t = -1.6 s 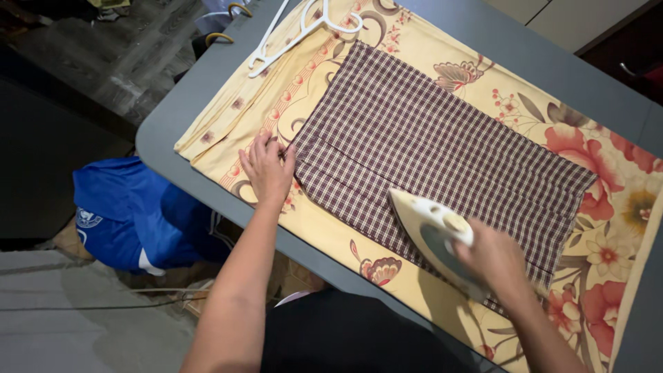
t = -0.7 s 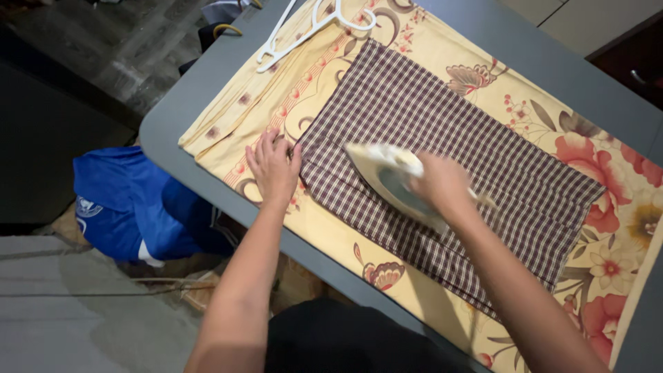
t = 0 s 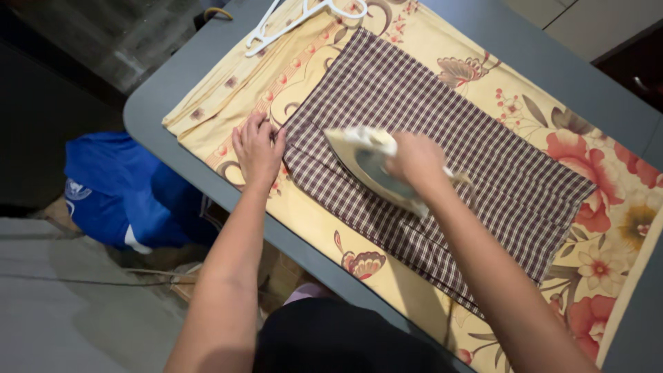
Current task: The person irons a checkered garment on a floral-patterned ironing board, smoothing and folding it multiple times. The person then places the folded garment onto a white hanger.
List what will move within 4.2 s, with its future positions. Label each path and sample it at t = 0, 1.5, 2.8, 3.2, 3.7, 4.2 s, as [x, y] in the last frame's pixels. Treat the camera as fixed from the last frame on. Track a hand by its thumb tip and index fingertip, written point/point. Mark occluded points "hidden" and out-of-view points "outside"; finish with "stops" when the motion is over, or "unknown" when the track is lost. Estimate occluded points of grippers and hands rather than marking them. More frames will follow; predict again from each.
white and cream clothes iron: [375, 168] [409, 228] [384, 244] [369, 231] [363, 216] [427, 270]
right hand: [390, 162]/[392, 151] [422, 222]/[430, 225] [400, 242]/[408, 238] [384, 231]/[390, 222] [378, 219]/[380, 207] [442, 277]/[442, 264]

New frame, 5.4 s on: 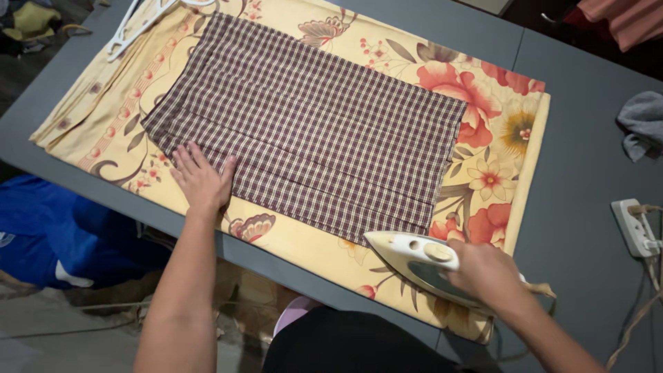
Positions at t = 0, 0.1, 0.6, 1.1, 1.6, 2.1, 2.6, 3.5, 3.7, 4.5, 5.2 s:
white and cream clothes iron: [430, 266] [408, 257] [445, 269] [443, 272] [384, 259] [312, 213] [303, 205] [318, 230] [318, 231] [402, 194] [408, 209]
left hand: [233, 158]/[188, 142] [226, 154]/[182, 142] [237, 170]/[197, 162] [245, 173]/[224, 156] [241, 174]/[201, 162] [227, 180]/[206, 163] [212, 180]/[197, 163] [223, 174]/[208, 163] [227, 177]/[206, 163] [259, 173]/[240, 151] [250, 168]/[232, 154]
right hand: [440, 268]/[444, 251] [428, 261]/[424, 242] [456, 263]/[461, 245] [449, 264]/[456, 239] [400, 261]/[404, 248] [319, 210]/[326, 196] [310, 201]/[318, 190] [325, 228]/[334, 219] [318, 227]/[331, 217] [416, 187]/[415, 178] [423, 202]/[428, 195]

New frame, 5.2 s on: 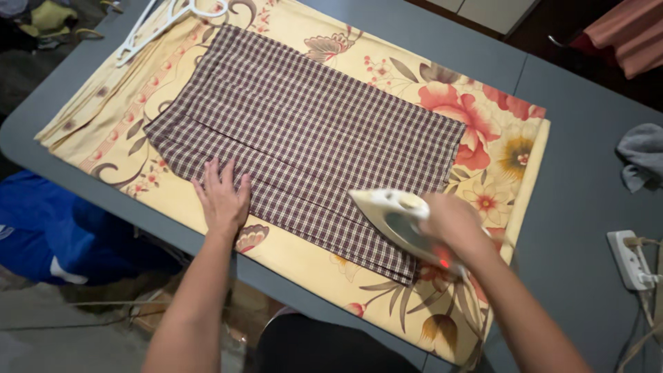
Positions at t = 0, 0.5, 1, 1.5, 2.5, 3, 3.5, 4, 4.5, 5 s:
white and cream clothes iron: [404, 226] [398, 226] [361, 219] [357, 221] [233, 159] [222, 153] [337, 195] [248, 127] [269, 139] [312, 171]
left hand: [247, 176]/[230, 160] [245, 177]/[230, 160] [247, 175]/[234, 160] [204, 160]/[187, 142] [162, 139]/[140, 120] [165, 140]/[146, 121] [172, 109]/[163, 111] [171, 104]/[164, 107] stops
right hand: [420, 220]/[425, 213] [412, 221]/[416, 212] [377, 217]/[381, 205] [365, 216]/[373, 205] [242, 157]/[248, 145] [232, 146]/[237, 139] [349, 193]/[356, 178] [260, 124]/[264, 120] [279, 137]/[282, 129] [325, 168]/[327, 158]

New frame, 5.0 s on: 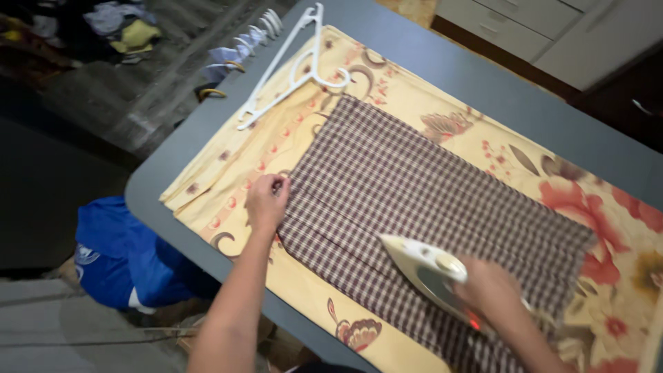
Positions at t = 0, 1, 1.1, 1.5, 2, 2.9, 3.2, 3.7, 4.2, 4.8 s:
white and cream clothes iron: [435, 278] [463, 254] [427, 222] [411, 212] [381, 186] [358, 144] [360, 163] [358, 161] [401, 186] [395, 162]
left hand: [287, 180]/[281, 183] [303, 162]/[296, 164] [303, 162]/[296, 165] [304, 162]/[298, 162] [303, 161]/[298, 162] [302, 159]/[296, 160] [302, 159]/[297, 160] [304, 158]/[298, 159] [311, 146]/[309, 140] [320, 133]/[315, 136]
right hand: [454, 280]/[452, 265] [474, 257]/[484, 246] [440, 222]/[445, 212] [422, 211]/[427, 206] [392, 183]/[398, 174] [368, 137]/[375, 130] [371, 157]/[378, 149] [369, 153]/[378, 145] [416, 184]/[418, 176] [412, 160]/[411, 154]

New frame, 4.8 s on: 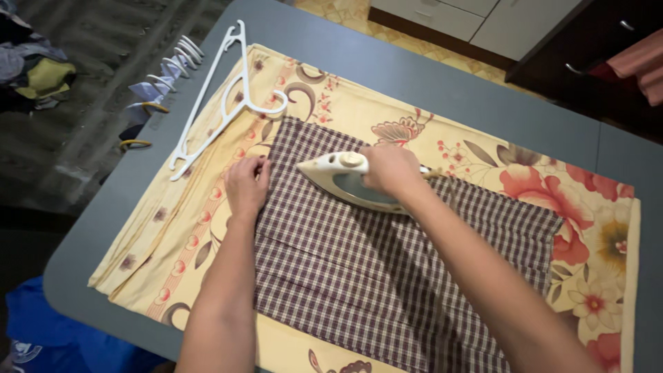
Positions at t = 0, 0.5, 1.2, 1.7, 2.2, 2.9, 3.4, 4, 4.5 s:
white and cream clothes iron: [354, 181] [407, 201] [398, 188] [384, 170] [387, 180] [364, 178] [371, 189] [358, 184] [404, 188]
right hand: [371, 177]/[369, 170] [421, 203]/[421, 187] [408, 186]/[414, 176] [393, 166]/[397, 159] [398, 176]/[401, 165] [374, 175]/[378, 165] [383, 187]/[384, 176] [371, 183]/[371, 173] [413, 183]/[420, 178]

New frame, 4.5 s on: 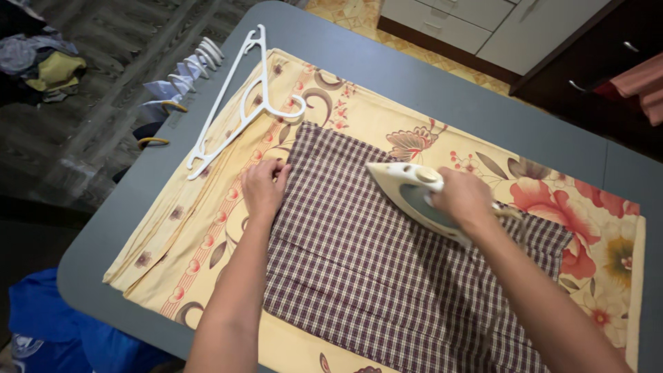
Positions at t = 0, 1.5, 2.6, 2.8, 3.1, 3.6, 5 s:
white and cream clothes iron: [421, 198] [527, 254] [468, 186] [493, 204] [465, 179] [468, 180] [565, 235]
left hand: [288, 166]/[281, 170] [358, 192]/[329, 168] [388, 158]/[381, 136] [386, 160]/[378, 139] [384, 157]/[378, 138] [388, 153]/[376, 137] [465, 181]/[443, 171]
right hand: [430, 194]/[437, 189] [547, 257]/[542, 242] [480, 183]/[484, 161] [508, 202]/[508, 188] [481, 174]/[483, 161] [482, 176]/[481, 163] [586, 232]/[587, 222]

